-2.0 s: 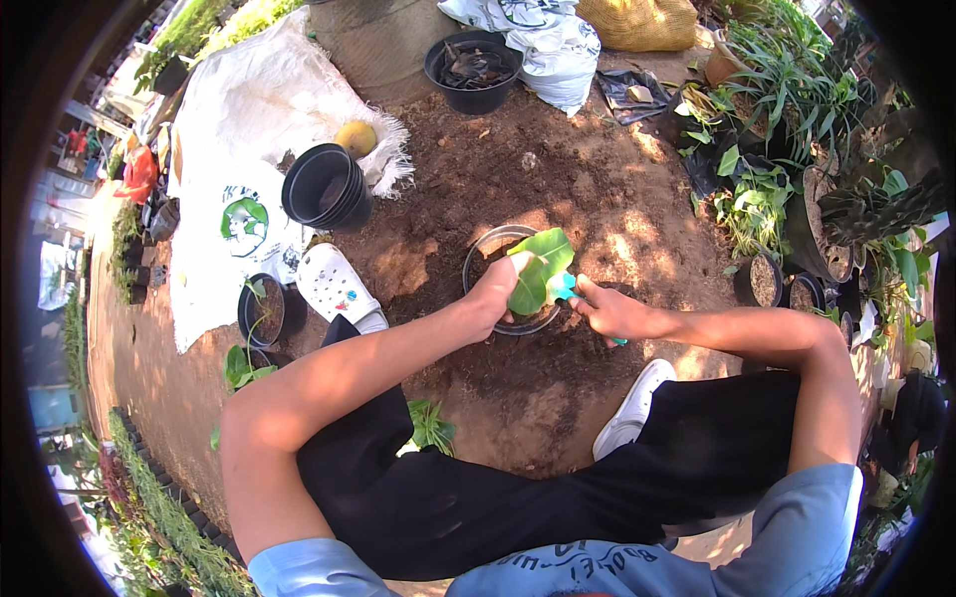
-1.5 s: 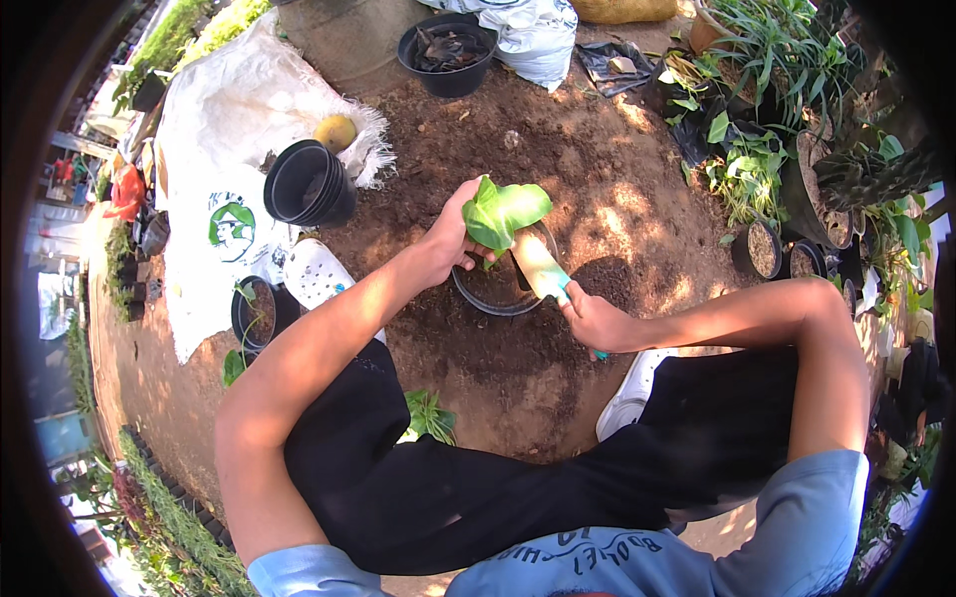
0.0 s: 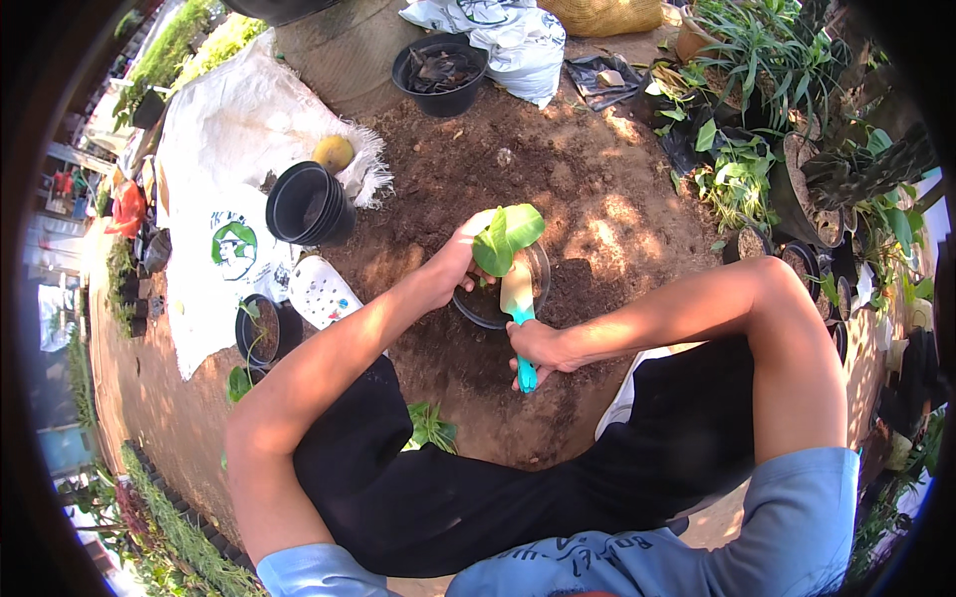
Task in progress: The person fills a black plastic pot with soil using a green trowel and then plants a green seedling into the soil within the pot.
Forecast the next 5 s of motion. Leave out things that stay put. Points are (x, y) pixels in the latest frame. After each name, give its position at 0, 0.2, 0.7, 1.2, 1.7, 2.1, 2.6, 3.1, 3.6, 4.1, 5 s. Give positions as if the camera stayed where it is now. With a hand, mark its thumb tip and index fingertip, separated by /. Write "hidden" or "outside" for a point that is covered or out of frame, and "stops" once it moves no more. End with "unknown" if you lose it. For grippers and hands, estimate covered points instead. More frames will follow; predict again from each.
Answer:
green-handled trowel: (520, 313) (529, 301) (612, 286) (613, 302) (605, 306) (613, 317) (608, 318) (612, 315) (610, 305) (575, 264) (497, 285)
black plastic pot with soil: (500, 281) (500, 281) (500, 281) (485, 268) (437, 209) (449, 280) stops
green broad-leaved seedling: (505, 240) (514, 238) (487, 256) (454, 252) (387, 176) (425, 316) (436, 295) (449, 308) (462, 304) (442, 299) (454, 302)
left hand: (493, 216)/(511, 242) (500, 219)/(514, 243) (455, 243)/(444, 224) (449, 253)/(449, 242) (390, 225)/(384, 229) (426, 308)/(428, 306) (443, 291)/(396, 260) (424, 339)/(428, 316) (437, 340)/(469, 305) (428, 348)/(459, 313) (447, 340)/(462, 311)
right hand: (508, 324)/(512, 344) (519, 313)/(523, 332) (612, 287)/(627, 309) (615, 300)/(629, 320) (599, 308)/(611, 323) (607, 317)/(620, 331) (608, 316)/(623, 331) (608, 315)/(622, 329) (608, 306)/(623, 321) (581, 287)/(595, 282) (503, 308)/(497, 293)

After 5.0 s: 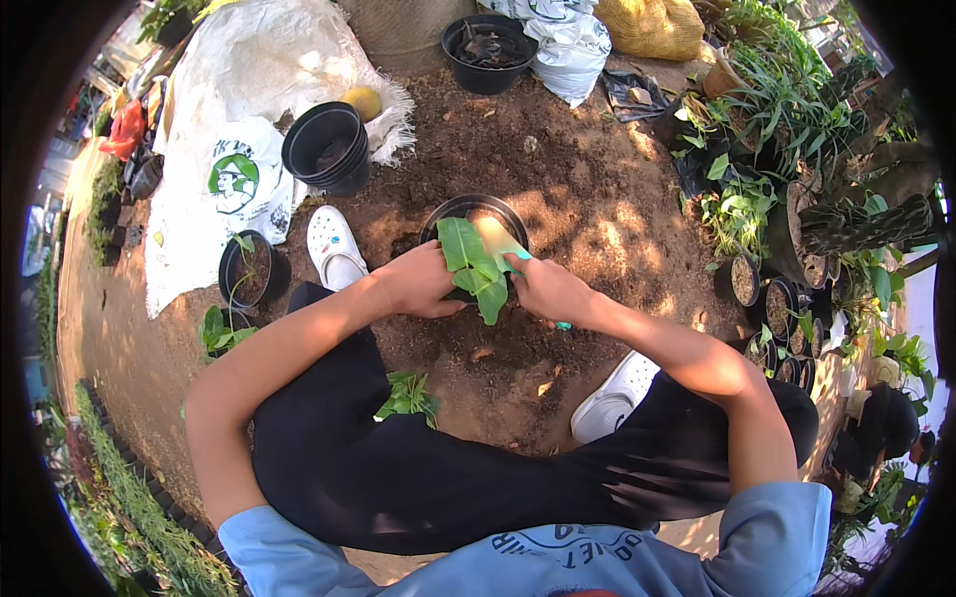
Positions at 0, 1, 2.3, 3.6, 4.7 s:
green-handled trowel: (517, 260) (527, 275) (588, 300) (558, 276) (535, 297)
green broad-leaved seedling: (472, 269) (473, 222) (478, 250) (471, 220) (481, 213)
left hand: (458, 306)/(480, 279) (470, 257)/(479, 245) (466, 279)/(484, 260) (473, 259)/(491, 238) (482, 248)/(491, 224)
right hand: (520, 282)/(513, 268) (566, 287)/(537, 273) (604, 304)/(606, 290) (565, 280)/(568, 271) (545, 289)/(562, 308)

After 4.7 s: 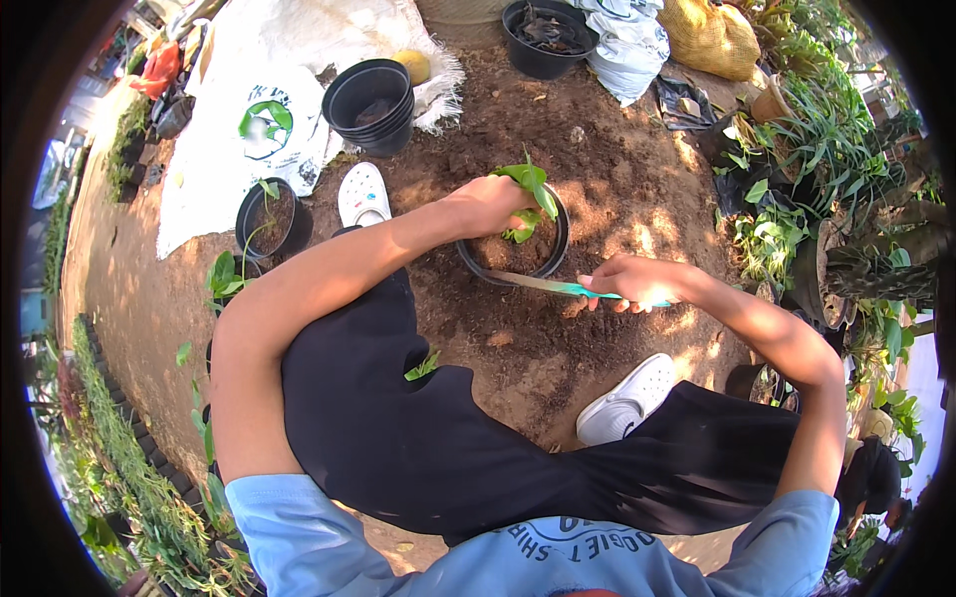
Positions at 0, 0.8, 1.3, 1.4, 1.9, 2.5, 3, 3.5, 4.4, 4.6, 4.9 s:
green-handled trowel: (569, 288) (559, 257) (522, 257) (528, 261) (643, 288) (553, 191) (551, 208) (554, 214) (562, 210) (588, 185) (607, 183)
green broad-leaved seedling: (526, 194) (526, 191) (525, 192) (530, 193) (505, 218) (525, 273) (545, 268) (529, 270) (523, 263) (504, 262) (493, 212)
left hand: (521, 230)/(533, 207) (520, 227)/(534, 208) (518, 228)/(529, 211) (520, 228)/(531, 210) (495, 279)/(514, 254) (468, 316)/(486, 300) (476, 322)/(507, 300) (464, 328)/(499, 297) (457, 318)/(485, 286) (450, 305)/(481, 265) (470, 272)/(506, 229)
right hand: (581, 281)/(593, 304) (585, 278)/(591, 266) (547, 298)/(546, 285) (553, 299)/(553, 287) (674, 298)/(676, 295) (579, 205)/(564, 187) (585, 225)/(568, 216) (598, 234)/(569, 217) (595, 227)/(571, 209) (613, 202)/(598, 188) (631, 197)/(628, 188)

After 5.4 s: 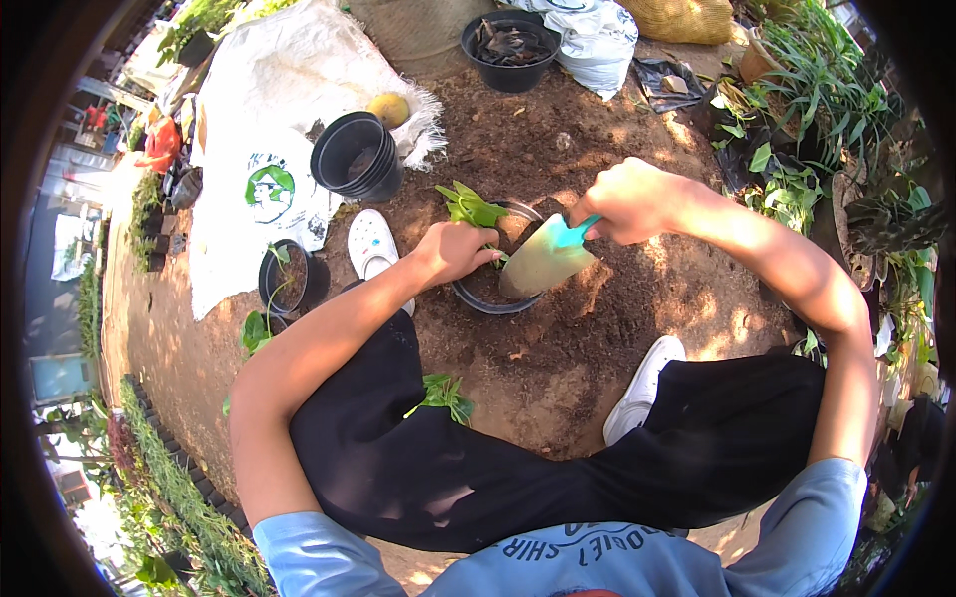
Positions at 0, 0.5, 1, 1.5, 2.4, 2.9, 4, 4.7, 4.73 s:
green-handled trowel: (563, 239) (543, 241) (542, 256) (560, 242) (531, 210) (533, 221) (649, 264) (646, 285) (646, 285)
black plastic pot with soil: (499, 258) (499, 258) (499, 258) (499, 258) (499, 258) (499, 258) (504, 258) (391, 189) (355, 195)
green broad-leaved seedling: (474, 213) (478, 206) (477, 203) (483, 202) (476, 207) (481, 220) (486, 267) (372, 171) (331, 182)
left hand: (495, 257)/(489, 246) (500, 249)/(491, 238) (499, 250)/(492, 237) (500, 250)/(491, 238) (493, 248)/(490, 235) (503, 264)/(509, 241) (476, 256)/(479, 262) (350, 238)/(365, 238) (324, 247)/(342, 248)
right hand: (597, 234)/(588, 225) (568, 224)/(579, 215) (569, 260)/(577, 250) (580, 242)/(588, 225) (540, 193)/(538, 187) (540, 202)/(544, 199) (661, 269)/(662, 269) (660, 264)/(653, 246) (656, 261)/(649, 241)

